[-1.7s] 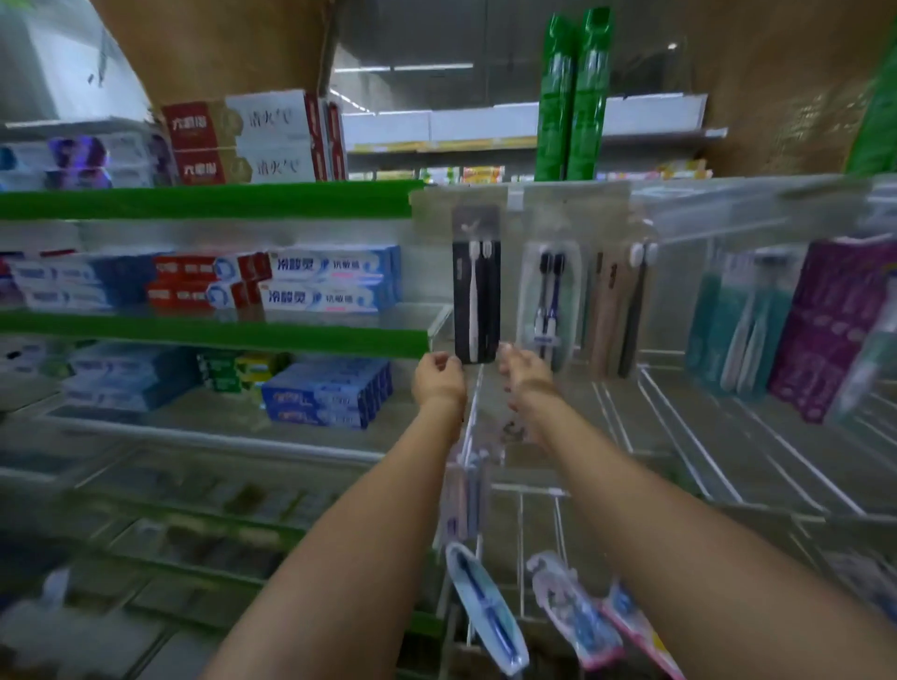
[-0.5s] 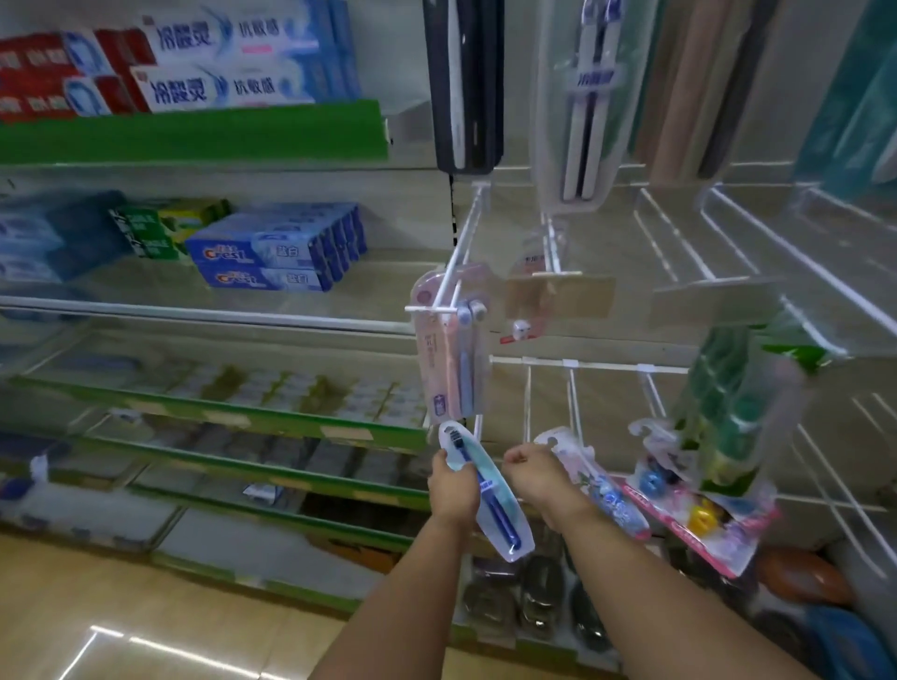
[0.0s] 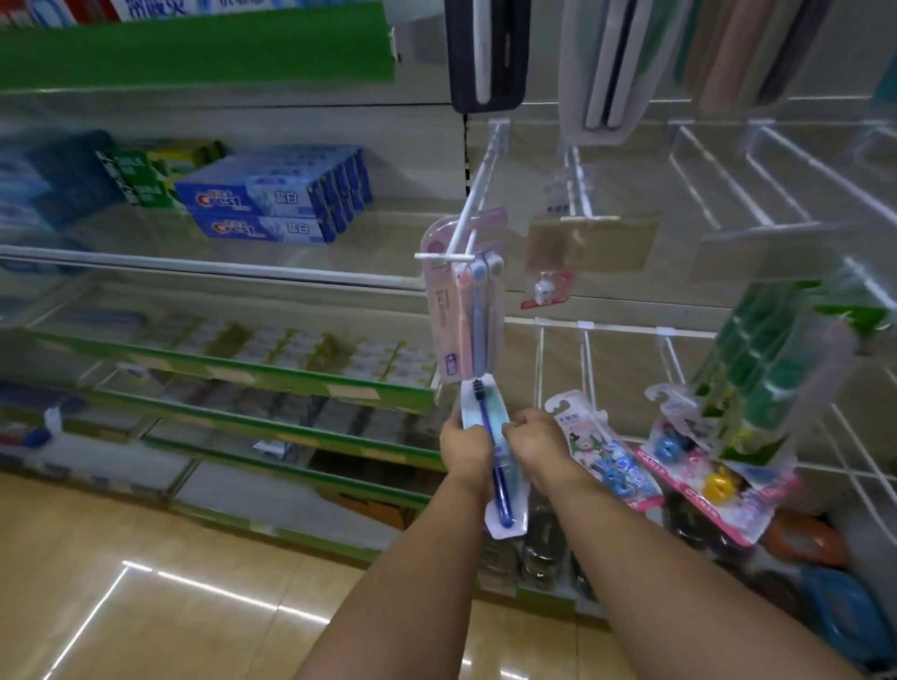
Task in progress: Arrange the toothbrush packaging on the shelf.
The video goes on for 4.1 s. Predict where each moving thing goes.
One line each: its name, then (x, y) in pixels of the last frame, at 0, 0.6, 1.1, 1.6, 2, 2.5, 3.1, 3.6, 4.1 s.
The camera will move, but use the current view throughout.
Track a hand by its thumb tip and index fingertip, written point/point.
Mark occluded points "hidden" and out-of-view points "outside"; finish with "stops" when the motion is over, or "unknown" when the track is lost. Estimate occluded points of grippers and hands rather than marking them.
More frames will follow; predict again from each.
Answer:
blue toothbrush in oval pack: (495, 456) (598, 507) outside outside outside hidden outside outside outside
left hand: (482, 434)/(492, 419) (584, 491)/(592, 465) unknown
right hand: (509, 425)/(507, 426) (639, 490)/(613, 490) outside unknown

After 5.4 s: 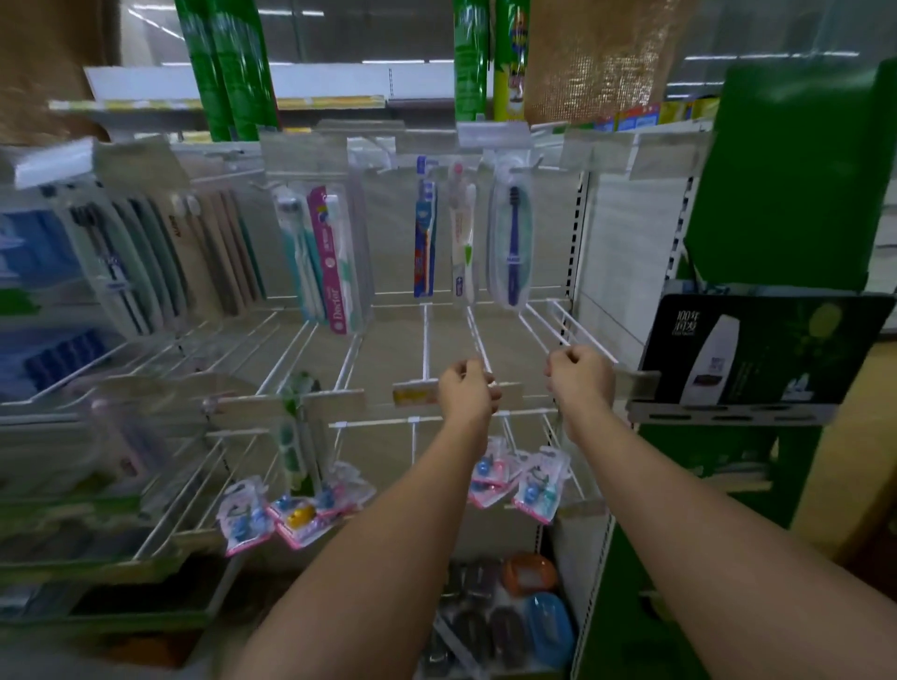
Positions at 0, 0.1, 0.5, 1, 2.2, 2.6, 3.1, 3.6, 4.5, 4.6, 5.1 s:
pink kids' toothbrush pack with blue and teal figures: (541, 484) (541, 484) (541, 484) (536, 485) (537, 481) (510, 483) (458, 528) (297, 535) (134, 489) (160, 481) (193, 455)
pink kids' toothbrush pack with blue figure: (492, 465) (492, 465) (492, 465) (497, 464) (489, 477) (460, 466) (404, 513) (254, 533) (128, 497) (134, 501) (141, 478)
pink kids' toothbrush pack with blue figure: (489, 489) (489, 489) (497, 482) (503, 476) (494, 504) (474, 503) (421, 551) (257, 563) (91, 480) (92, 469) (107, 456)
left hand: (475, 362)/(489, 367) (474, 381)/(489, 383) (494, 430)/(501, 438) (495, 447)/(487, 446) (492, 473)/(495, 478) (475, 473)/(476, 478) (413, 517)/(417, 522) (251, 548)/(262, 537) (122, 492)/(128, 487) (111, 484)/(112, 476) (124, 465)/(126, 452)
right hand: (556, 353)/(544, 364) (557, 371)/(545, 384) (557, 420)/(551, 434) (528, 455)/(531, 461) (544, 475)/(550, 466) (515, 453)/(519, 462) (464, 500)/(463, 499) (321, 498)/(312, 498) (169, 461)/(173, 463) (198, 460)/(198, 458) (234, 441)/(240, 442)

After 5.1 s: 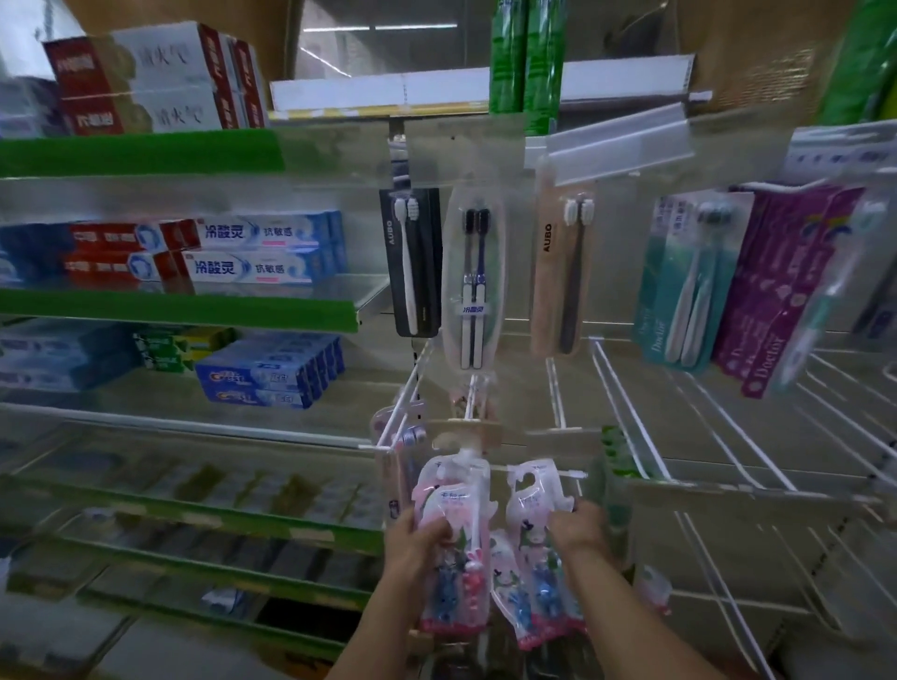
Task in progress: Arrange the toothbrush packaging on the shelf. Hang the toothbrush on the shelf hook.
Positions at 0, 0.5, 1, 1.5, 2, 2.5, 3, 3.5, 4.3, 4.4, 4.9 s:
pink kids' toothbrush pack with blue and teal figures: (544, 540) (500, 458) (473, 426) (466, 441) (466, 441) hidden hidden hidden hidden hidden hidden
pink kids' toothbrush pack with blue figure: (455, 547) (455, 541) (459, 538) (508, 569) (534, 523) (498, 468) (482, 460) (458, 445) (458, 445) (458, 445) hidden
pink kids' toothbrush pack with blue figure: (435, 519) (425, 511) (431, 505) (497, 495) (486, 511) (436, 522) (419, 534) (486, 489) (468, 452) stops
left hand: (451, 534)/(446, 515) (448, 545)/(448, 524) (455, 543)/(454, 521) (515, 523)/(508, 510) (485, 501)/(492, 503) (439, 519)/(439, 500) (414, 540)/(420, 522) (481, 489)/(488, 470) (474, 537)/(468, 519) (487, 559)/(483, 545) (500, 587)/(504, 568)
right hand: (554, 513)/(554, 513) (508, 431)/(515, 452) (491, 440)/(491, 434) (511, 492)/(517, 488) (561, 498)/(561, 476) (517, 442)/(516, 439) (495, 429)/(492, 443) (512, 480)/(514, 477) (527, 501)/(529, 502) (528, 539)/(527, 536) (509, 590)/(514, 572)

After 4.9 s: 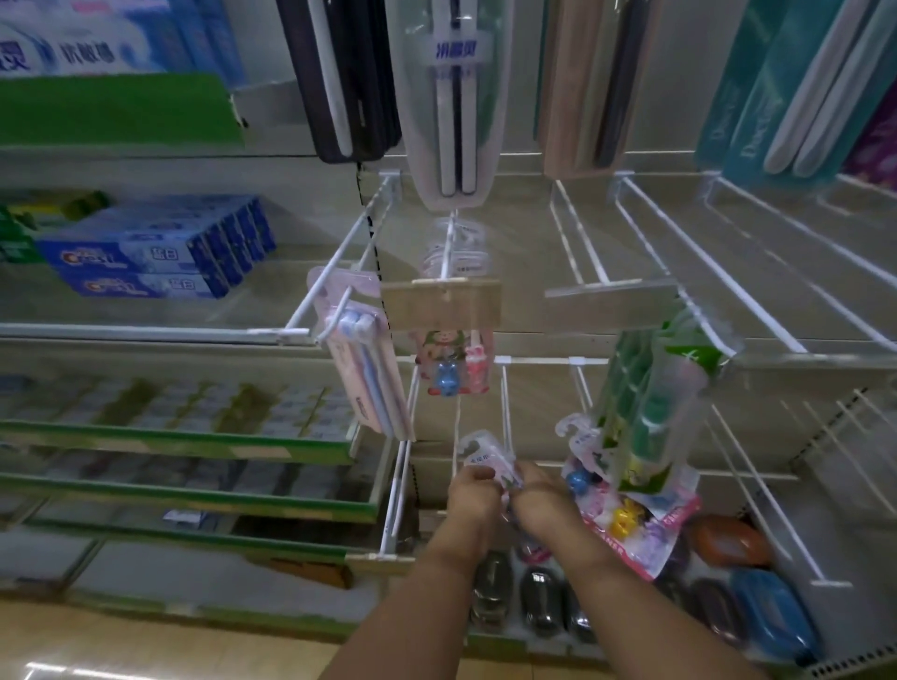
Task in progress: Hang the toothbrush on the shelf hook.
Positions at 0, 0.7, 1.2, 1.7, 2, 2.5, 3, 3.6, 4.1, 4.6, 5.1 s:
pink kids' toothbrush pack with two blue figures: (505, 491) (502, 506) (491, 385) (463, 358) (458, 344) (439, 341) stops
pink kids' toothbrush pack with blue and pink figures: hidden hidden hidden hidden hidden hidden (673, 491) (660, 500) (651, 518) (640, 540) (598, 604)
pink kids' toothbrush pack with yellow figure: (631, 519) (631, 519) (631, 519) (631, 519) (631, 519) (631, 519) (631, 519) (627, 518) (635, 556) (644, 590) (593, 666)
pink kids' toothbrush pack with blue and pink figures: (583, 470) (583, 470) (583, 470) (583, 470) (583, 470) (583, 470) (583, 470) (576, 461) (584, 480) (589, 518) (537, 578)
left hand: (494, 494)/(498, 472) (485, 504)/(469, 473) (482, 399)/(469, 382) (461, 380)/(455, 356) (462, 377)/(437, 342) (538, 466)/(515, 448) (577, 503)/(537, 469) (591, 468)/(560, 459) (611, 519)/(581, 506) (623, 582)/(601, 543) (584, 658)/(554, 604)
right hand: (505, 496)/(510, 474) (518, 492)/(514, 501) (516, 384)/(508, 374) (488, 347)/(479, 346) (488, 340)/(492, 352) (599, 429)/(601, 469) (706, 481)/(695, 470) (640, 495)/(640, 478) (640, 517)/(632, 510) (644, 542)/(657, 541) (591, 613)/(602, 607)

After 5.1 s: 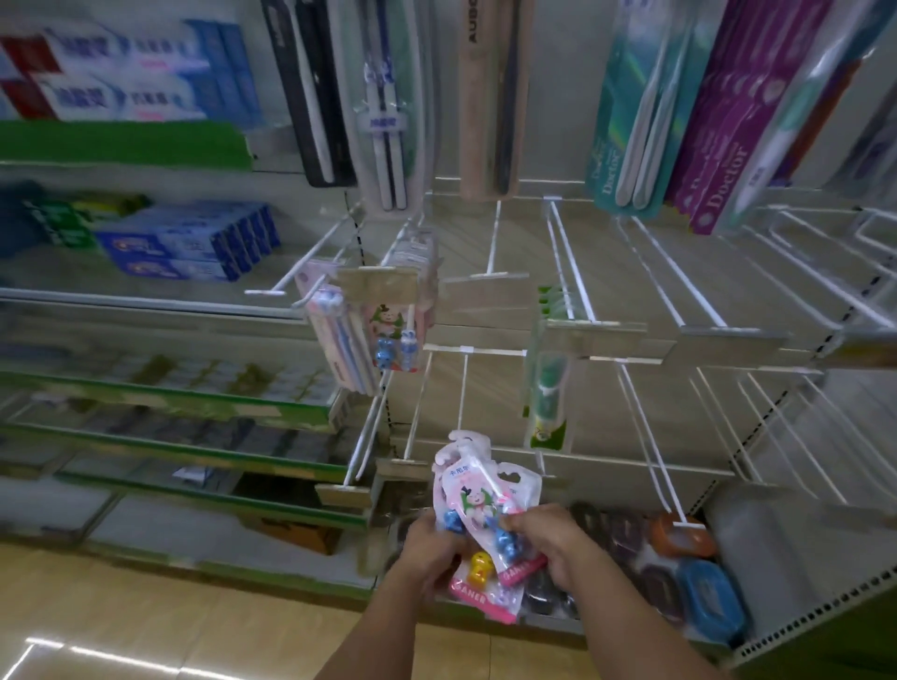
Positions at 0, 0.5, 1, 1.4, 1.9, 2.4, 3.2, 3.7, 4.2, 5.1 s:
pink kids' toothbrush pack with blue and pink figures: (493, 515) (445, 457) (433, 361) (414, 335) (419, 330) (414, 307) hidden hidden hidden hidden
pink kids' toothbrush pack with yellow figure: (488, 561) (430, 504) (393, 435) (373, 438) (362, 459) (431, 429) (415, 340) (395, 307) hidden hidden
pink kids' toothbrush pack with blue and pink figures: (454, 498) (383, 439) (346, 375) (338, 386) (323, 410) (385, 384) (339, 396) (388, 384) (411, 344) (402, 335)
left hand: (480, 553)/(467, 521) (419, 513)/(411, 477) (373, 449)/(366, 423) (354, 451)/(352, 430) (335, 488)/(331, 461) (410, 458)/(416, 435) (334, 429)/(340, 424) (381, 411)/(393, 403) (399, 366)/(395, 358) (404, 375)/(393, 371)
right hand: (491, 525)/(504, 526) (469, 476)/(482, 455) (451, 393)/(469, 378) (439, 363)/(449, 348) (438, 350)/(449, 353) (441, 410)/(449, 406) (437, 327)/(433, 312) (439, 333)/(436, 342) (427, 326)/(438, 316) (469, 367)/(465, 379)

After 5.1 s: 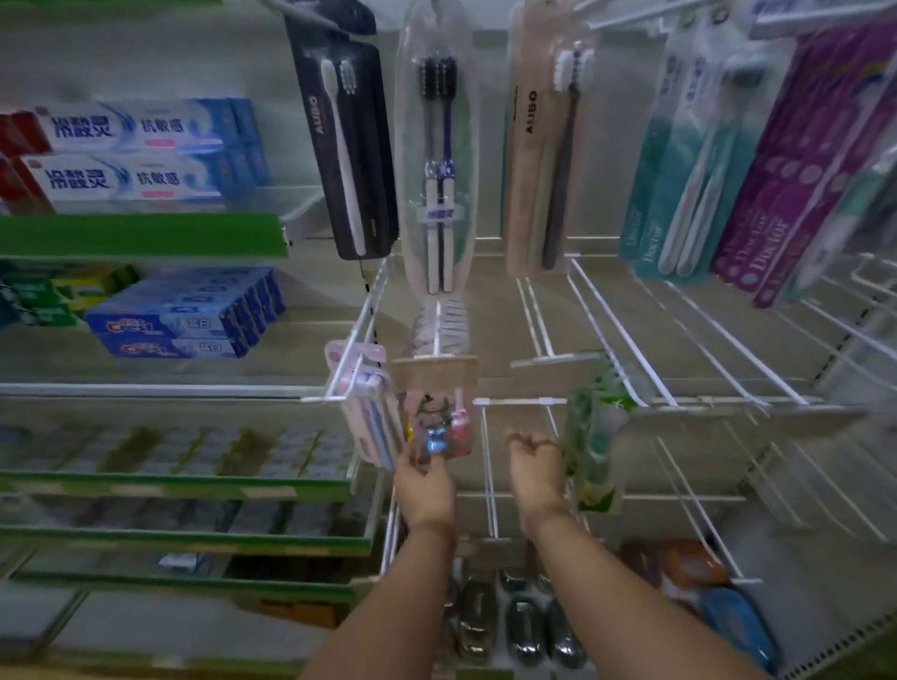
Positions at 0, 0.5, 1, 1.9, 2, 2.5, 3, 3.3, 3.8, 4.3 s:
white and green toothbrush in slim pack: hidden hidden (677, 659) (637, 636) (635, 635) (637, 646) outside outside outside outside
left hand: (440, 449)/(424, 442) (511, 600)/(501, 599) outside outside (647, 672)/(647, 677) (645, 676)/(652, 671) outside outside outside outside
right hand: (510, 435)/(511, 452) (620, 573)/(616, 587) (708, 662)/(703, 677) (665, 678)/(670, 662) (665, 675)/(668, 662) outside/(653, 677) outside outside outside outside

